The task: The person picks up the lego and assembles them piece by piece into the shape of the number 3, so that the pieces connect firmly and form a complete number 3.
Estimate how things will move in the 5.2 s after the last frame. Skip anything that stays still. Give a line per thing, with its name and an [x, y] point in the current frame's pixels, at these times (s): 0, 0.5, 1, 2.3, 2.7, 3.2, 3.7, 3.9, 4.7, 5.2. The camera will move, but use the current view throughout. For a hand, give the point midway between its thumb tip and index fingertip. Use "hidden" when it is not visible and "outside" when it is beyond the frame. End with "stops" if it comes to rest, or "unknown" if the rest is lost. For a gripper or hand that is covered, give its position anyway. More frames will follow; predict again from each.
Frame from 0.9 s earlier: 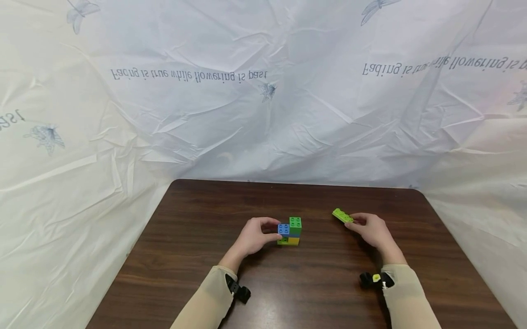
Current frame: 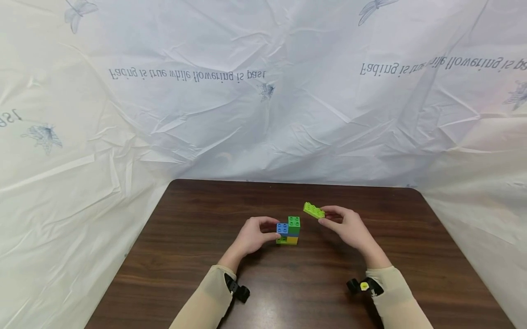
lime green flat lego plate: [314, 211] [309, 211] [303, 212] [291, 216] [289, 218] stops
right hand: [323, 216] [318, 216] [311, 218] [300, 220] [298, 221] stops

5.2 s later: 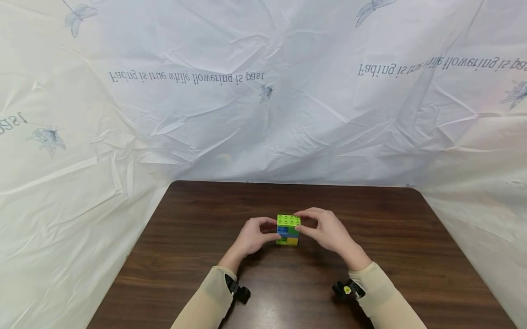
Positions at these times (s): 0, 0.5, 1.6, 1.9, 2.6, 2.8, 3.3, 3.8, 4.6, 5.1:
lime green flat lego plate: [289, 220] [289, 220] [289, 219] [289, 220] [288, 211] [289, 211] [290, 208] [290, 208] [289, 210] hidden
right hand: [297, 224] [297, 224] [299, 232] [299, 232] [298, 230] [298, 230] [301, 231] [298, 235] [298, 237] unknown

